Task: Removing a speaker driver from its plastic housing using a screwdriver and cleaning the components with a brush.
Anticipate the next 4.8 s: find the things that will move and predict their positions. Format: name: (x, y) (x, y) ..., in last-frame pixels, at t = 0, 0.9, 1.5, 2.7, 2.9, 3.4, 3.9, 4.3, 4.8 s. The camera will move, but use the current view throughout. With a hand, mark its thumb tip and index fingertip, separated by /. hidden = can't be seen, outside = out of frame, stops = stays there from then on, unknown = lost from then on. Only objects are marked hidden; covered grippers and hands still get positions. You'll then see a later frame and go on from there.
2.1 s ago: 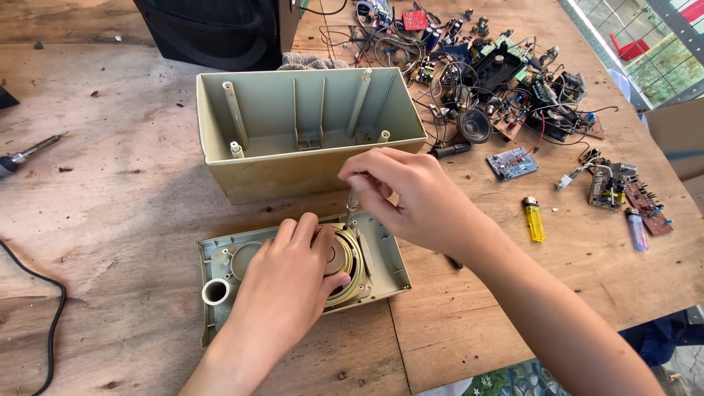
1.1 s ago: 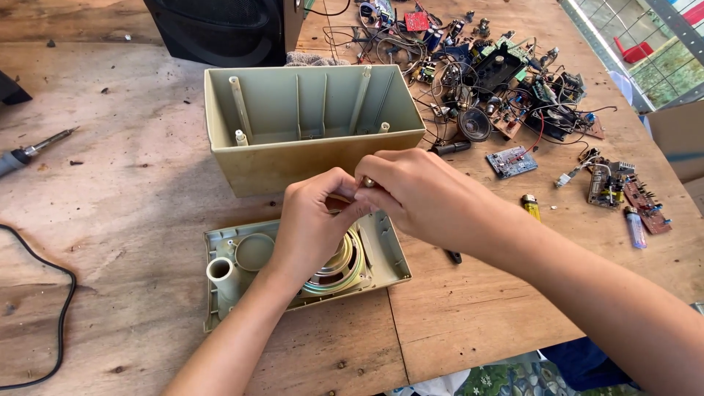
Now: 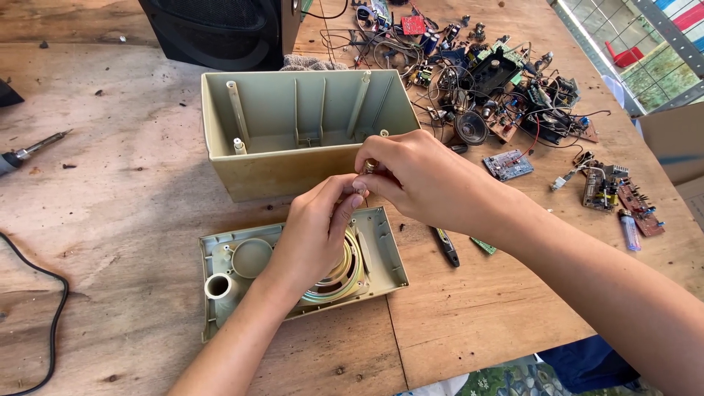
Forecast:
clear-handled tester screwdriver: (367, 174) (361, 187) (361, 182) (355, 196) (354, 198) (355, 202) (350, 202) (347, 203) (352, 208)
left hand: (359, 196)/(366, 187) (362, 202)/(355, 200) (365, 203)/(354, 205) (364, 203)/(357, 204) (364, 206)/(363, 207) (368, 209)/(364, 204) (363, 213)/(363, 214) (361, 213)/(357, 219) (348, 226)/(347, 213)
right hand: (359, 177)/(364, 178) (357, 194)/(365, 188) (348, 191)/(364, 178) (343, 184)/(365, 183) (351, 189)/(367, 190) (343, 184)/(366, 186) (352, 192)/(362, 192) (347, 189)/(364, 188) (346, 193)/(354, 185)

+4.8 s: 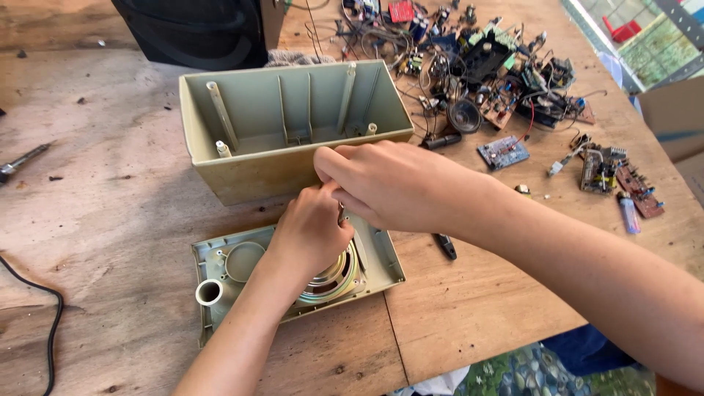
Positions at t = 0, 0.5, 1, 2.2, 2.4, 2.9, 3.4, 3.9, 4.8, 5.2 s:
clear-handled tester screwdriver: (341, 207) (365, 189) (395, 170) (496, 183) (495, 184) (452, 181) (323, 280) (284, 306) (285, 298) (279, 293)
left hand: (340, 224)/(339, 210) (325, 220)/(333, 214) (320, 208)/(324, 226) (393, 205)/(393, 203) (397, 193)/(400, 196) (315, 237)/(321, 214) (306, 255)/(320, 259) (289, 248)/(279, 254) (306, 256)/(294, 254) (310, 264)/(309, 243)
right hand: (334, 192)/(342, 183) (361, 203)/(359, 179) (404, 179)/(404, 159) (562, 142)/(524, 149) (560, 143)/(523, 151) (504, 154)/(476, 162) (307, 300)/(309, 283) (270, 318)/(275, 303) (287, 311)/(292, 293) (260, 361)/(290, 337)

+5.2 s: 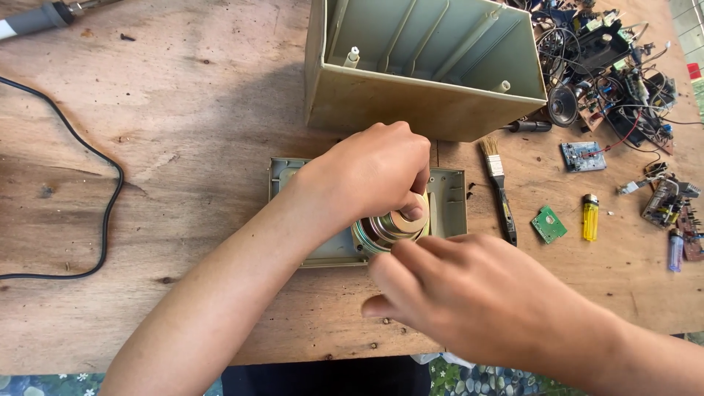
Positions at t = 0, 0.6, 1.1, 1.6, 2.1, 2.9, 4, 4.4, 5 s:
clear-handled tester screwdriver: (400, 241) (391, 230) (385, 222) (381, 224) (387, 222) (412, 258) (438, 196) (439, 195) (437, 171)
left hand: (410, 218)/(409, 196) (406, 206)/(409, 196) (402, 203)/(402, 205) (400, 197)/(402, 206) (402, 197)/(406, 203) (405, 199)/(409, 199) (324, 266)/(352, 251) (342, 246)/(348, 248) (353, 256)/(349, 247)
right hand: (368, 304)/(408, 289) (394, 265)/(402, 258) (420, 250)/(409, 262) (419, 253)/(407, 257) (402, 255)/(405, 260) (410, 276)/(418, 256) (405, 209)/(420, 193) (406, 213)/(421, 196) (406, 210)/(414, 174)

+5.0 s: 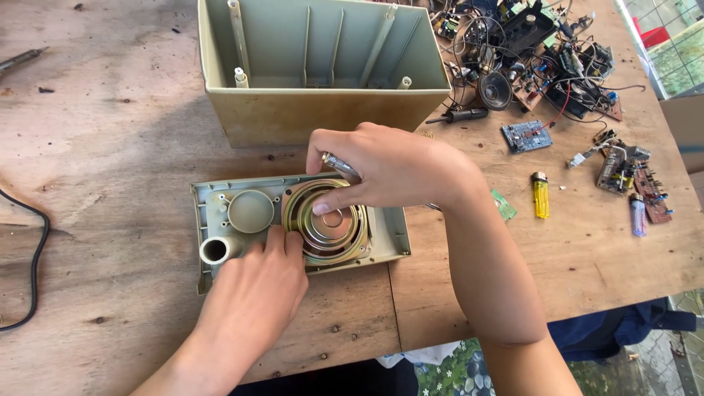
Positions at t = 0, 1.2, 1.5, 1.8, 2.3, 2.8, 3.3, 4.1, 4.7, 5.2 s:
clear-handled tester screwdriver: (343, 169) (357, 176) (357, 178) (357, 179) (358, 182) (355, 180) (359, 181) (414, 142) (303, 175) (305, 163)
small dark screw: hidden hidden hidden hidden hidden hidden (147, 197) (163, 200) stops
left hand: (293, 264)/(286, 256) (301, 261)/(284, 265) (293, 260)/(287, 265) (274, 264)/(286, 269) (289, 262)/(285, 271) (149, 228)/(131, 248) (127, 200)/(123, 197) (300, 263)/(282, 227) (330, 262)/(352, 213) (343, 241)/(353, 216)
right hand: (317, 211)/(324, 175) (333, 214)/(338, 191) (332, 215)/(338, 191) (330, 214)/(340, 193) (330, 217)/(338, 191) (332, 216)/(339, 193) (334, 218)/(340, 192) (406, 100)/(394, 115) (301, 185)/(296, 168) (303, 174)/(296, 157)

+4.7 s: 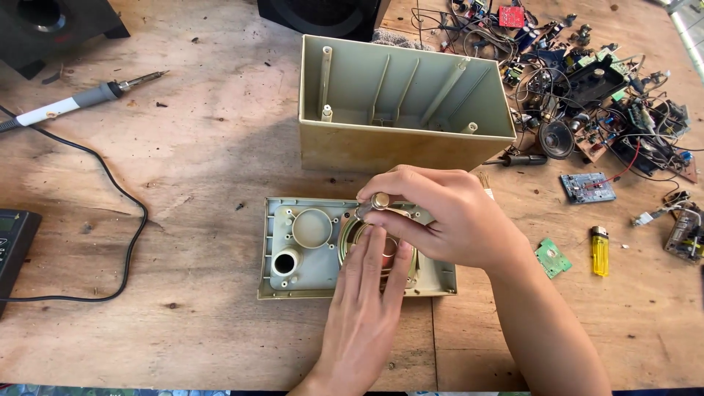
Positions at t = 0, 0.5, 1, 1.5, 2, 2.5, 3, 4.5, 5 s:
clear-handled tester screwdriver: (372, 206) (373, 194) (362, 202) (361, 194) hidden hidden hidden hidden hidden
left hand: (375, 288)/(404, 244) (393, 270)/(405, 248) (427, 297)/(401, 238) (424, 296)/(399, 235) (405, 299)/(398, 246) (395, 287)/(394, 252) (390, 285)/(389, 253) (392, 283)/(394, 243) (392, 290)/(393, 248)
right hand: (369, 215)/(367, 199) (370, 205)/(366, 189) (358, 213)/(358, 198) (361, 201)/(354, 189) (335, 207)/(378, 200) (316, 207)/(362, 196) (346, 204)/(352, 198) (337, 200)/(350, 190) (328, 198)/(360, 195)

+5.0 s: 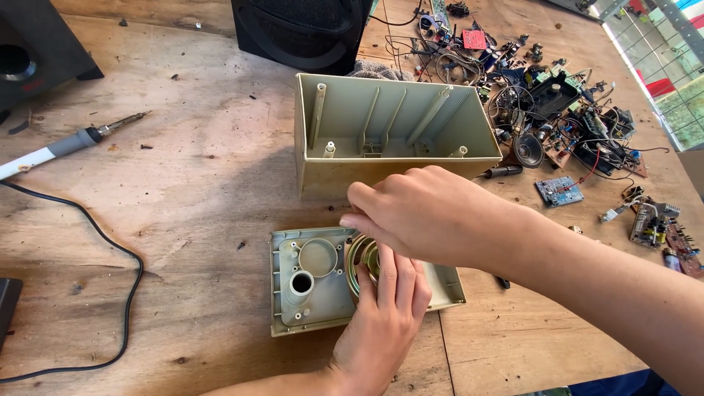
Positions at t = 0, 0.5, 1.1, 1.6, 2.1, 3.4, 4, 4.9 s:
clear-handled tester screwdriver: hidden hidden hidden (343, 225) (345, 230) (336, 231) (447, 207) (467, 256)
left hand: (411, 304)/(408, 263) (410, 303)/(409, 263) (410, 303)/(413, 259) (405, 300)/(410, 264) (400, 300)/(409, 265) (417, 315)/(409, 276) (405, 299)/(413, 253) (422, 324)/(415, 246)
right hand: (350, 223)/(379, 217) (356, 223)/(369, 215) (348, 224)/(372, 216) (333, 241)/(342, 233) (339, 242)/(369, 230) (359, 237)/(356, 238) (433, 222)/(452, 220) (441, 264)/(442, 238)

